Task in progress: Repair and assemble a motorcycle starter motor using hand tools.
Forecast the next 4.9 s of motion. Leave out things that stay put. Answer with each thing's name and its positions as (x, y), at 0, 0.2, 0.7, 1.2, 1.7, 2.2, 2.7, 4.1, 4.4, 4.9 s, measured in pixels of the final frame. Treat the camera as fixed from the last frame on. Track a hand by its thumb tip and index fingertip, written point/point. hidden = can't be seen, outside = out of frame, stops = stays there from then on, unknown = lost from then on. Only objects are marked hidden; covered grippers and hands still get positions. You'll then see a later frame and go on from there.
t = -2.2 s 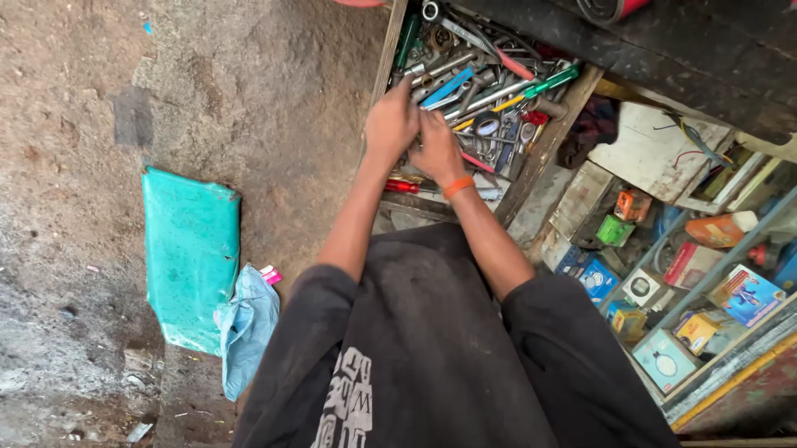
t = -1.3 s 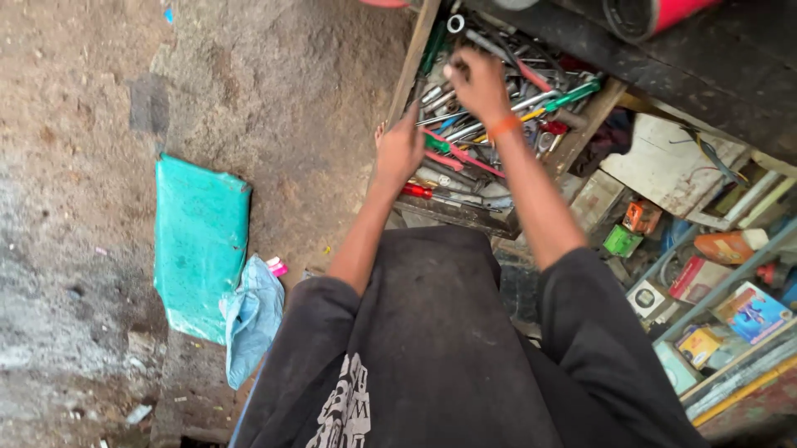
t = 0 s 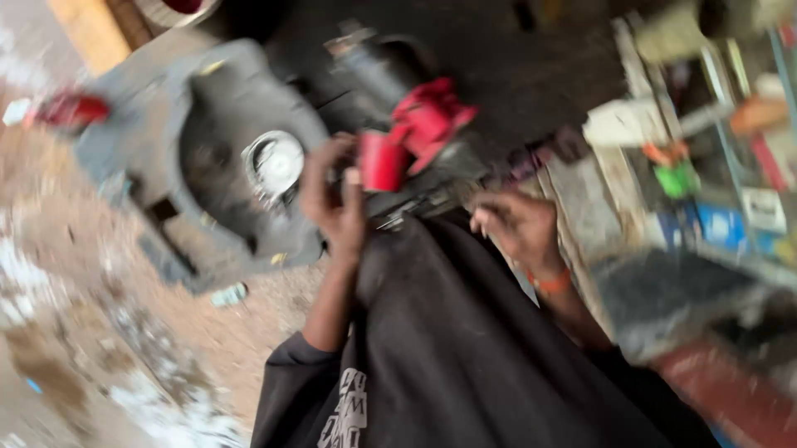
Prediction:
red and black starter motor: (411, 109) (411, 109) (406, 91) (411, 92) (414, 76) (414, 84) (415, 85) (414, 88) stops
small metal bolt: (470, 203) (495, 152) (443, 73) (444, 74) (444, 71) hidden hidden hidden hidden hidden
left hand: (354, 166)/(344, 146) (381, 73)/(319, 5) (413, 26)/outside (419, 18)/outside (416, 7)/outside (404, 10)/outside stops
right hand: (480, 209)/(476, 199) (520, 138)/(521, 131) (449, 80)/(454, 62) (449, 81)/(457, 73) (445, 73)/(449, 68) (446, 81)/(447, 69) (446, 73)/(445, 61) (459, 83)/(446, 61) (452, 106)/(441, 70) (458, 109)/(442, 70)

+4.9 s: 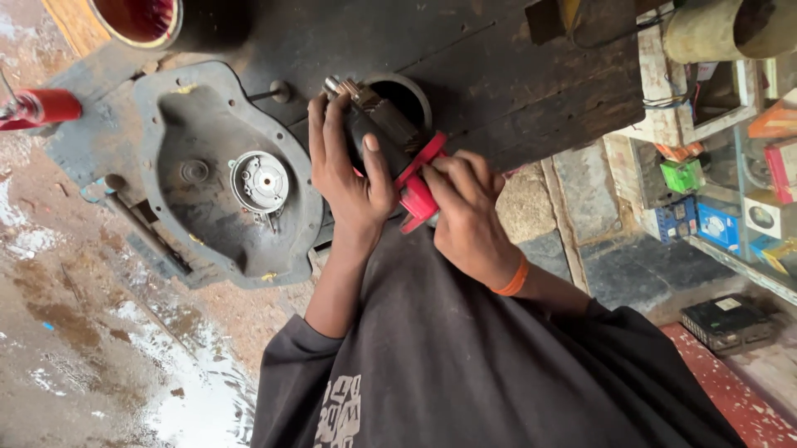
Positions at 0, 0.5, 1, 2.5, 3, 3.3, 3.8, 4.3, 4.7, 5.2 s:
red and black starter motor: (401, 164) (402, 163) (401, 162) (408, 163) (418, 163) (418, 163) (418, 163) hidden hidden hidden
wooden tool drawer: hidden hidden hidden hidden hidden (379, 236) (400, 210) (401, 213) (433, 208) (442, 213)
small metal bolt: hidden hidden hidden (487, 190) (476, 293) (449, 300) (482, 293) hidden hidden hidden
left hand: (368, 129)/(340, 89) (369, 132)/(341, 92) (366, 131)/(335, 89) (375, 138)/(333, 101) (372, 237)/(361, 217) (411, 247)/(404, 232) (414, 224)/(409, 210) (431, 246)/(427, 237) (462, 259)/(463, 256) (477, 258)/(475, 254)
right hand: (443, 200)/(422, 165) (446, 197)/(423, 166) (441, 174)/(425, 158) (504, 193)/(493, 188) (485, 297)/(480, 293) (454, 303)/(458, 297) (484, 295)/(481, 289) (504, 281)/(502, 275) (507, 213)/(521, 213) (509, 232)/(528, 231)

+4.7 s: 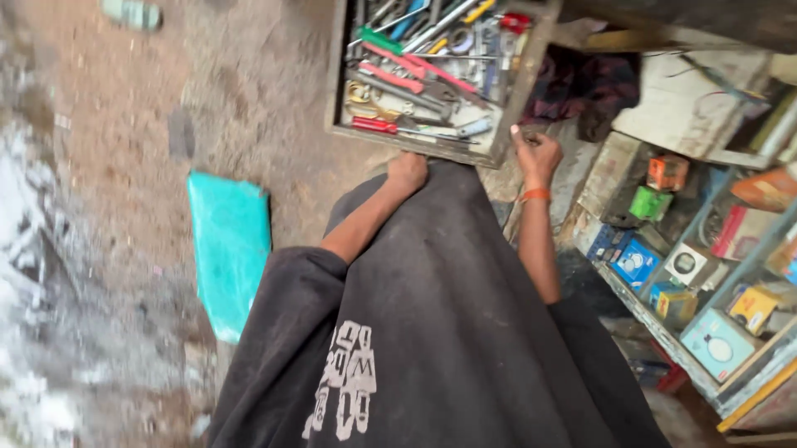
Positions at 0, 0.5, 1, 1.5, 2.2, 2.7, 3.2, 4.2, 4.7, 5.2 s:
wooden tool drawer: (436, 75) (447, 83) (437, 91) stops
small metal bolt: hidden hidden hidden hidden hidden hidden hidden hidden (401, 109) (396, 124)
green-handled screwdriver: (384, 42) (384, 42) (384, 42) (374, 47) (368, 156) (354, 145) (336, 132) stops
pink-handled pliers: (408, 77) (408, 77) (408, 77) (408, 77) (408, 77) (408, 77) (363, 112) (422, 100) stops
left hand: (421, 163)/(420, 162) (434, 171)/(431, 167) (411, 116)/(407, 100) (425, 102)/(405, 31) (437, 172)/(432, 149) (397, 140)/(384, 119) (449, 155)/(426, 118) (424, 170)/(412, 146) (390, 114)/(388, 100) (392, 124)/(399, 114)
right hand: (515, 128)/(525, 140) (498, 154)/(516, 164) (492, 133)/(493, 120) (485, 142)/(482, 136) (412, 88)/(400, 69) (425, 105)/(416, 85) (438, 93)/(425, 89) (397, 65)/(398, 60) (412, 102)/(409, 108) (417, 126)/(402, 120)

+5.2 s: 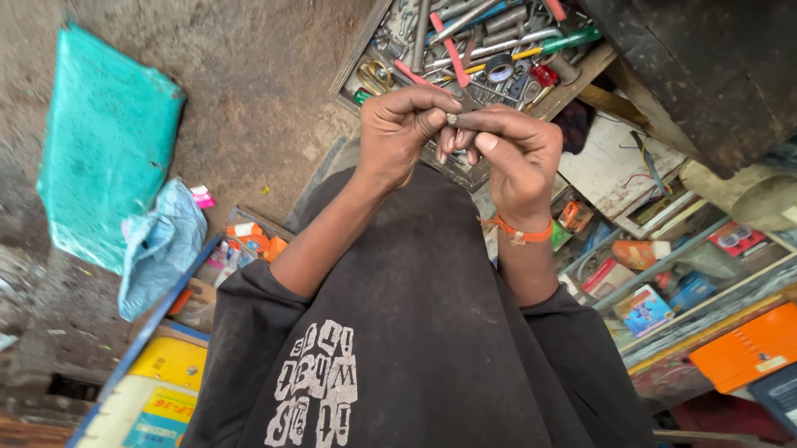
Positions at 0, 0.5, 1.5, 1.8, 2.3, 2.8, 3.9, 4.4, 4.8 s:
small metal bolt: (451, 119) (579, 172) outside outside hidden hidden hidden hidden hidden
left hand: (442, 114)/(453, 105) (565, 155)/(567, 156) outside outside outside outside outside outside outside
right hand: (486, 137)/(464, 120) (578, 193)/(601, 172) outside outside outside outside outside outside outside

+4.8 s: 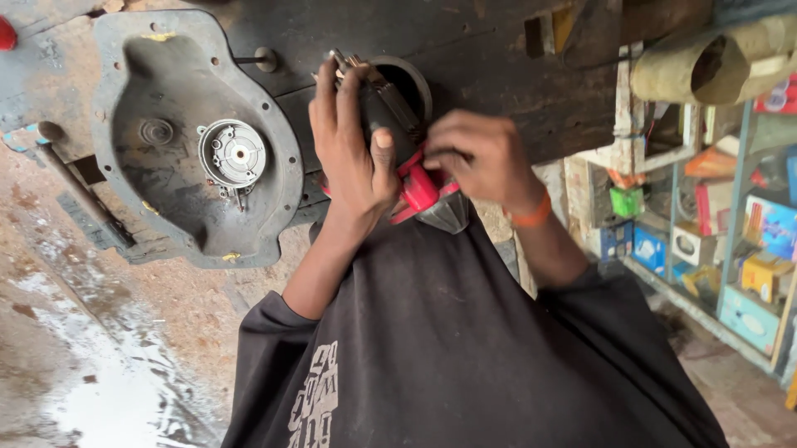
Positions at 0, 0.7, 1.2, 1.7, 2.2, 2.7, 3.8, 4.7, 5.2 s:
red and black starter motor: (403, 152) (387, 166) (394, 162) (400, 163) (403, 166) (405, 162) (408, 158) stops
left hand: (386, 132)/(356, 68) (402, 127)/(346, 74) (409, 133)/(357, 75) (400, 134)/(356, 75) (393, 117)/(363, 77) (385, 118)/(363, 78) stops
right hand: (426, 156)/(431, 147) (428, 166)/(428, 165) (439, 166)/(435, 162) (447, 184)/(434, 171) (418, 219)/(426, 170) (422, 222)/(428, 168) (410, 212)/(430, 121) (424, 228)/(432, 157) (430, 217)/(421, 158)

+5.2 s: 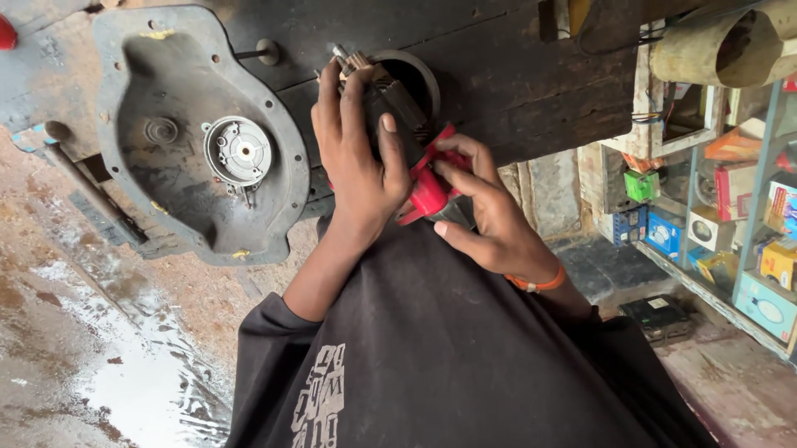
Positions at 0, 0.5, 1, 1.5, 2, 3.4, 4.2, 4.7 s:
red and black starter motor: (415, 156) (415, 156) (411, 151) (416, 151) (415, 151) (426, 147) (413, 136) (412, 132)
left hand: (387, 117)/(364, 69) (389, 116)/(364, 69) (388, 117)/(360, 68) (393, 117)/(368, 70) (391, 111)/(361, 65) (403, 106)/(378, 56) (400, 111)/(379, 81) (399, 108)/(371, 82)
right hand: (438, 222)/(428, 158) (440, 216)/(445, 149) (441, 229)/(431, 163) (442, 214)/(435, 153) (451, 211)/(440, 159) (454, 196)/(448, 151) (420, 204)/(437, 171) (421, 203)/(439, 158)

